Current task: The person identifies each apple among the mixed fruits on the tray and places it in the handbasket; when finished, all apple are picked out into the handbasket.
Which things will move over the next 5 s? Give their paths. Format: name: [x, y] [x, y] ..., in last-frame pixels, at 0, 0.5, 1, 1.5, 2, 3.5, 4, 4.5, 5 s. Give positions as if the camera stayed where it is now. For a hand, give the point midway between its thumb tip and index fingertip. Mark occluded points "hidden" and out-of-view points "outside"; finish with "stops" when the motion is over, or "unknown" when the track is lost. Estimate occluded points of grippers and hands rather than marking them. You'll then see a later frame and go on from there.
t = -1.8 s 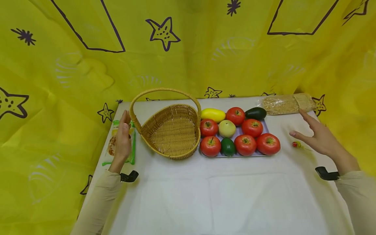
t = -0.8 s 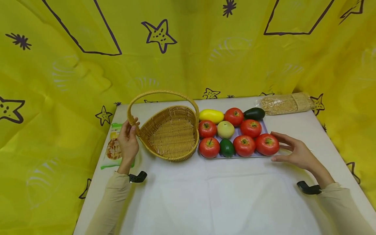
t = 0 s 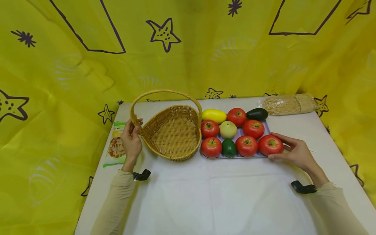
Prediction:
red apple: [270, 145] [275, 143] [269, 138] [255, 134] [238, 132] [187, 134] [175, 130] [171, 123] [166, 120]
right hand: [274, 145] [280, 142] [274, 137] [261, 134] [242, 132] [189, 134] [176, 129] [171, 123] [166, 119]

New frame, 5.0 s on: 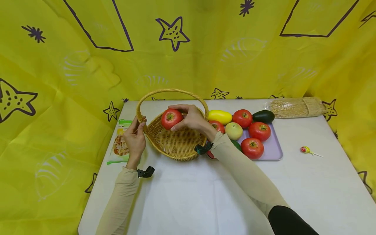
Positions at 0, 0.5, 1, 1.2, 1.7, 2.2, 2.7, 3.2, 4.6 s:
right hand: [172, 119] [171, 120] [170, 121] [171, 121] [172, 122] [171, 123] [172, 124] [172, 124] [194, 132]

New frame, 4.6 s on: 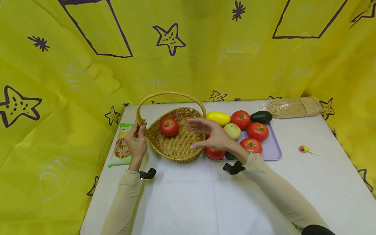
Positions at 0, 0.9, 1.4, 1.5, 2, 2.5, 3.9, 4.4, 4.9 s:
red apple: [251, 146] [251, 146] [251, 146] [251, 146] [251, 146] [250, 148] [251, 142] [239, 136] [223, 133]
right hand: [192, 134] [254, 136] [258, 146] [258, 147] [256, 150] [254, 150] [255, 141] [244, 135] [228, 132]

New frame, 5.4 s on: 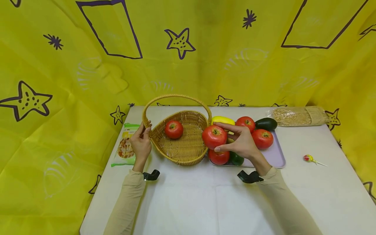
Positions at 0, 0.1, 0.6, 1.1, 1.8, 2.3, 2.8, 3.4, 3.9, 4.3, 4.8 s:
red apple: [214, 137] [212, 137] [200, 137] [191, 133] [187, 129] [185, 125] [185, 123] [186, 120] [187, 121] [188, 124] [188, 126]
right hand: [218, 136] [215, 137] [203, 137] [193, 133] [187, 127] [185, 123] [186, 121] [188, 118] [190, 120] [190, 123] [190, 123]

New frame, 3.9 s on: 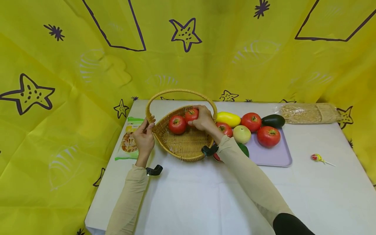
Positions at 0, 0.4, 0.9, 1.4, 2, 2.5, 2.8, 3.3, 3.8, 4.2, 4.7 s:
red apple: [192, 117] [193, 120] [192, 121] [193, 123] [197, 125] stops
red apple: [216, 157] [216, 157] [216, 157] [216, 157] [216, 157] [216, 157] [216, 157] [216, 157] [216, 157] [229, 153] [229, 154]
right hand: [194, 115] [194, 118] [194, 119] [196, 121] [192, 120] [201, 131] [214, 138] [222, 147] [224, 151] stops

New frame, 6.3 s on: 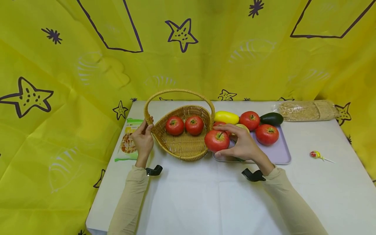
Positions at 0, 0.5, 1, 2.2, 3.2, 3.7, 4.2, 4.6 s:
red apple: [217, 140] [207, 137] [192, 133] [182, 129] [177, 134] [176, 138] [175, 142] [177, 144]
right hand: [218, 141] [208, 137] [194, 134] [183, 129] [178, 135] [177, 139] [177, 144] [179, 145]

